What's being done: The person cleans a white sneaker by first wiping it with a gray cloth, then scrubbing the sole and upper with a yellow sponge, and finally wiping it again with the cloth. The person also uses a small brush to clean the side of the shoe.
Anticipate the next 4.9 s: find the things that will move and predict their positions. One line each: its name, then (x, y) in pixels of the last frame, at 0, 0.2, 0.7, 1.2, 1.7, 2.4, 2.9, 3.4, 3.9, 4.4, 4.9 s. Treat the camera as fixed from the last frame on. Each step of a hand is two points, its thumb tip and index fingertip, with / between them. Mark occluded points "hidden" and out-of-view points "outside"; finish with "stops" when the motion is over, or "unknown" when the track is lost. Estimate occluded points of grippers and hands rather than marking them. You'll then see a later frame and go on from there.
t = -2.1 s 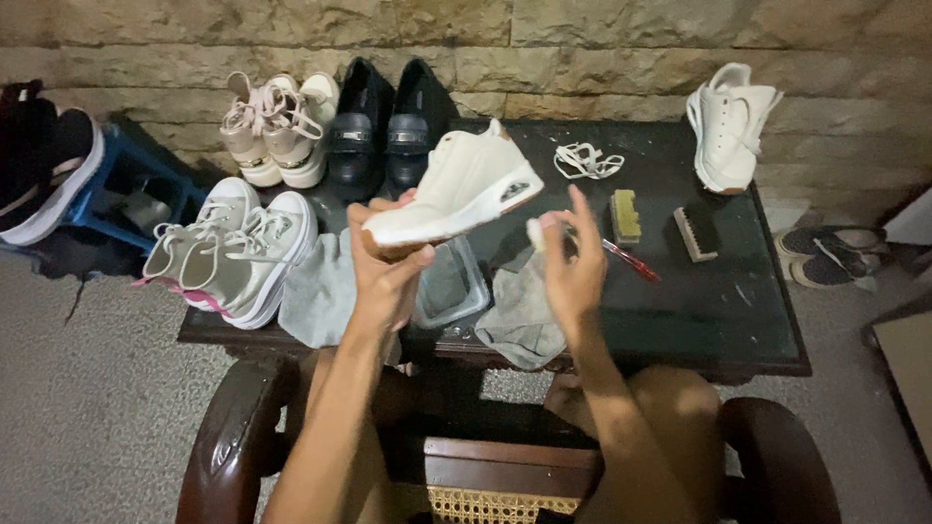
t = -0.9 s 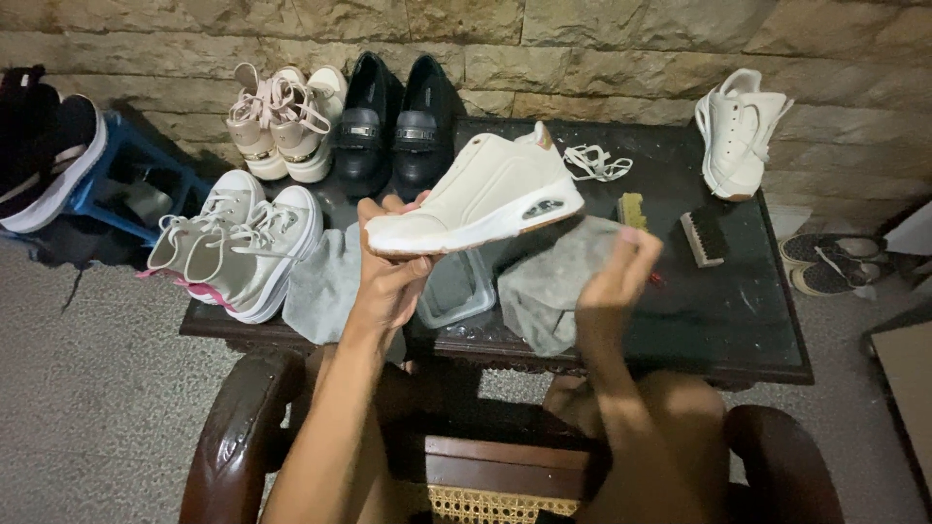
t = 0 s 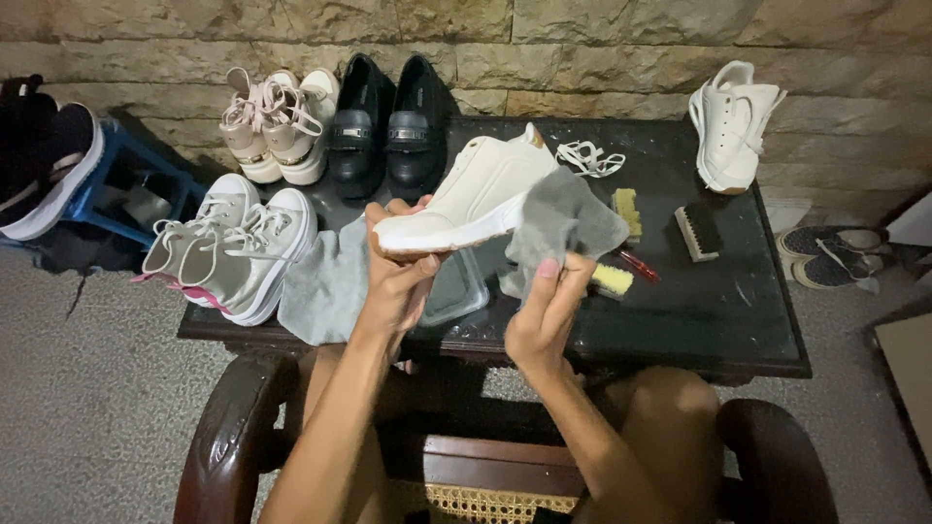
white sneaker with brown sole: (473, 196) (482, 202) (492, 204) (506, 212) (509, 217) (508, 204) (499, 206) (491, 206) (500, 208) (513, 219) (510, 220)
gray wiping cloth: (561, 226) (558, 230) (557, 238) (564, 247) (552, 309) (511, 288) (517, 287) (545, 286) (521, 288) stops
left hand: (437, 249)/(401, 230) (452, 256)/(413, 235) (455, 264)/(416, 239) (466, 271)/(427, 246) (498, 282)/(455, 246) (481, 272)/(470, 262) (493, 277)/(448, 252) (476, 286)/(420, 242) (485, 277)/(435, 245) (492, 287)/(447, 248) (501, 287)/(458, 241)
right hand: (557, 265)/(545, 273) (541, 258)/(532, 282) (515, 269)/(518, 252) (512, 259)/(517, 264) (559, 313)/(544, 301) (511, 300)/(493, 302) (535, 301)/(567, 301) (579, 278)/(582, 283) (527, 265)/(538, 255) (511, 274)/(521, 272) (520, 267)/(528, 269)

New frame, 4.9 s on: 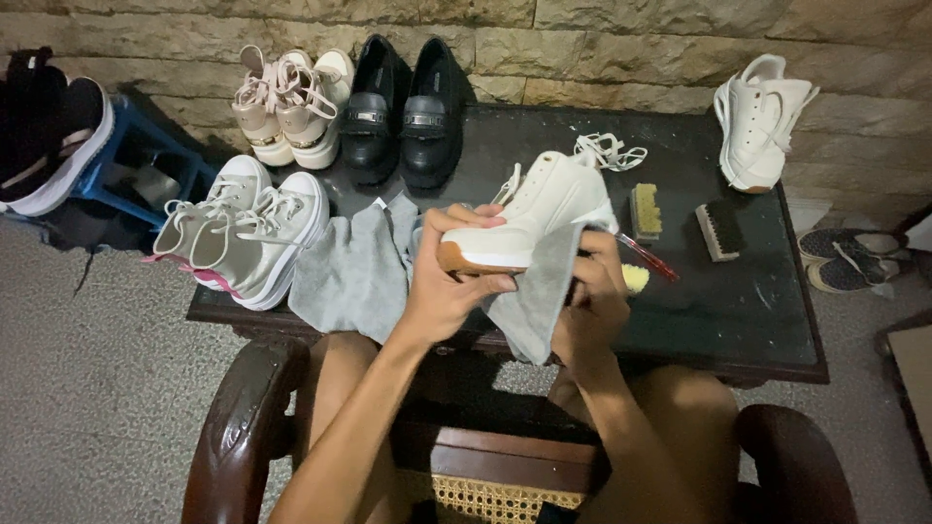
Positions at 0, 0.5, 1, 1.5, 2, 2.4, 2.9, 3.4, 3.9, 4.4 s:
white sneaker with brown sole: (532, 213) (536, 217) (527, 208) (517, 208) (510, 195) (514, 200) (489, 197) (477, 209) (498, 195) (489, 208)
gray wiping cloth: (542, 288) (532, 285) (523, 276) (530, 284) (521, 268) (517, 291) (559, 277) (558, 283) (558, 282) (543, 281)
left hand: (520, 281)/(476, 232) (514, 278)/(480, 238) (514, 269)/(484, 241) (517, 268)/(494, 243) (520, 274)/(501, 252) (514, 270)/(477, 240) (445, 273)/(390, 228) (407, 275)/(366, 218) (432, 243)/(401, 168) (453, 221)/(413, 188)
right hand: (540, 261)/(548, 264) (525, 268)/(535, 269) (520, 274)/(511, 285) (539, 256)/(537, 255) (497, 279)/(496, 278) (544, 258)/(542, 254) (613, 217)/(610, 211) (606, 228)/(608, 208) (594, 225)/(601, 217) (520, 244)/(526, 219)

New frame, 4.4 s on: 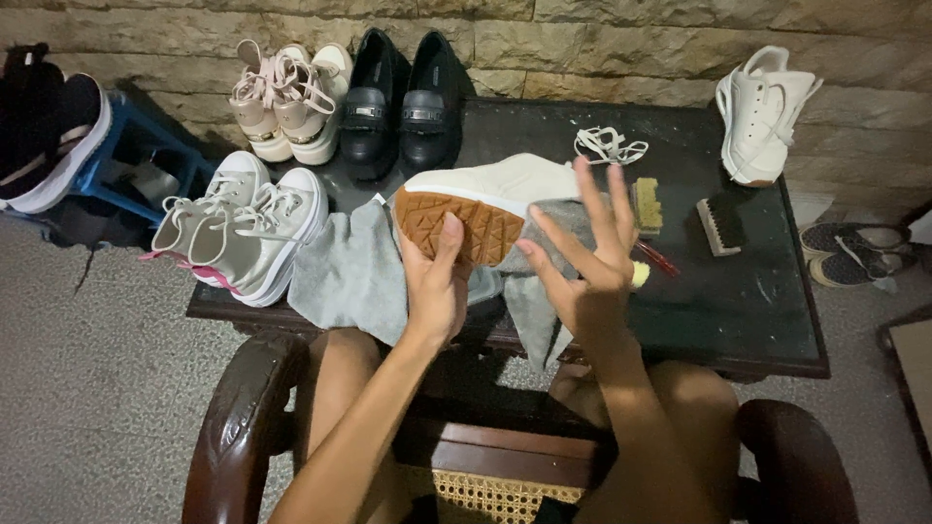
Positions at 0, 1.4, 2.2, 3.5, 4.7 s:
white sneaker with brown sole: (488, 204) (500, 191) (489, 183) (465, 185) (476, 185)
gray wiping cloth: (542, 277) (562, 276) (542, 282) (540, 281) (531, 288)
left hand: (451, 217)/(411, 183) (429, 202)/(420, 171) (464, 214)/(407, 190) (444, 219)/(394, 207) (455, 226)/(381, 190)
right hand: (519, 239)/(524, 215) (649, 220)/(636, 208) (572, 218)/(571, 213) (567, 217)/(559, 224) (536, 226)/(525, 220)

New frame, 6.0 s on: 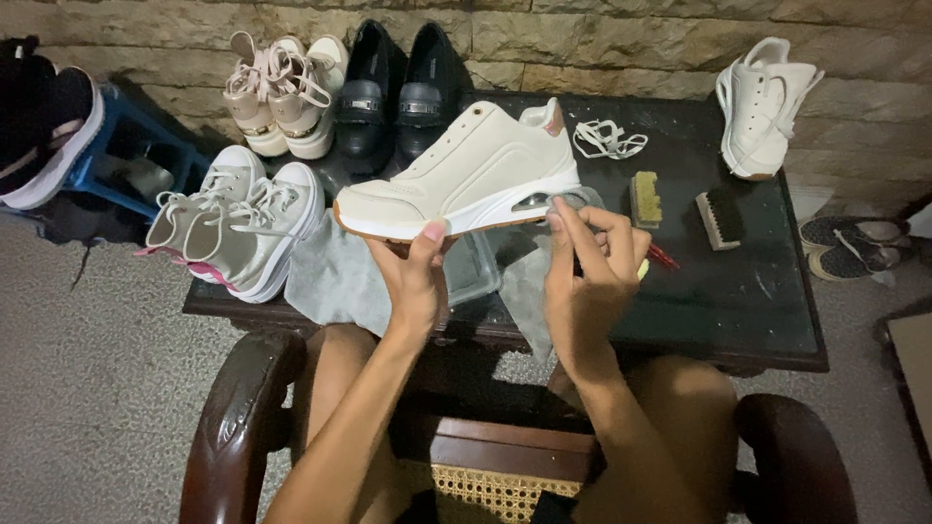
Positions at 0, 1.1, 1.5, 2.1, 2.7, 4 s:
white sneaker with brown sole: (466, 175) (465, 179) (465, 176) (460, 177) (446, 169) (479, 244)
left hand: (446, 220)/(381, 192) (447, 209)/(361, 170) (445, 215)/(361, 176) (451, 221)/(350, 187) (418, 201)/(324, 181) (514, 291)/(472, 245)
right hand: (557, 216)/(554, 204) (547, 217)/(533, 216) (561, 214)/(555, 211) (533, 224)/(531, 220) (543, 231)/(550, 234) (586, 229)/(580, 219)

